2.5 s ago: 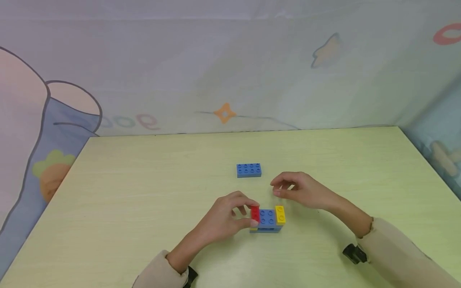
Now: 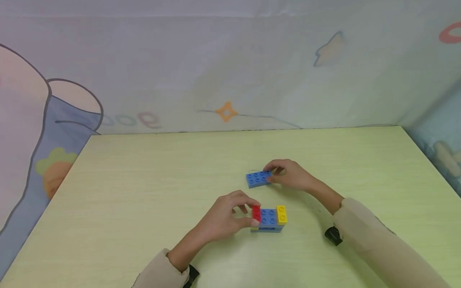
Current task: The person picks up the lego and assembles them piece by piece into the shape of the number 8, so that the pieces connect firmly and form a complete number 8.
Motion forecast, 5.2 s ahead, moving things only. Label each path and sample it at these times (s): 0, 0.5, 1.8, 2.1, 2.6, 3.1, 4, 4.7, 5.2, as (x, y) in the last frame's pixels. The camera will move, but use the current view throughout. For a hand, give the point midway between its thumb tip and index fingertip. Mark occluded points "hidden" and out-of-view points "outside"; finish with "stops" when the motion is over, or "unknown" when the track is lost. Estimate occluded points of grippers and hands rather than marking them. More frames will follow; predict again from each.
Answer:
blue 2x4 lego brick: (259, 178) (259, 179) (264, 184) (267, 183) (272, 189) (271, 206) (271, 210) stops
right hand: (262, 174) (263, 174) (267, 181) (270, 182) (276, 188) (276, 203) (275, 207) stops

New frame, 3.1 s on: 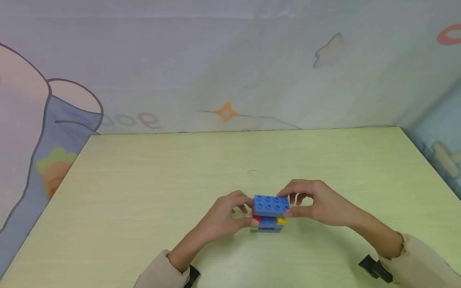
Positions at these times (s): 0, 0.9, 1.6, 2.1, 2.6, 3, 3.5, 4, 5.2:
small red lego brick: (256, 218) hidden hidden hidden hidden hidden hidden hidden (251, 180)
blue 2x4 lego brick: (271, 206) (270, 210) (271, 210) (270, 211) (271, 211) (271, 211) (271, 211) (270, 208) (261, 173)
small yellow lego brick: (282, 220) (282, 220) (282, 220) (282, 220) (282, 220) (282, 220) (282, 220) (284, 223) (272, 180)
blue and yellow lego base assembly: (267, 226) (267, 226) (267, 226) (267, 226) (267, 226) (267, 226) (267, 226) (267, 228) (263, 199)
left hand: (255, 211) (255, 210) (256, 206) (256, 207) (255, 207) (255, 207) (255, 207) (254, 204) (245, 175)
right hand: (275, 203) (274, 207) (275, 208) (275, 209) (276, 209) (277, 209) (277, 208) (276, 204) (269, 175)

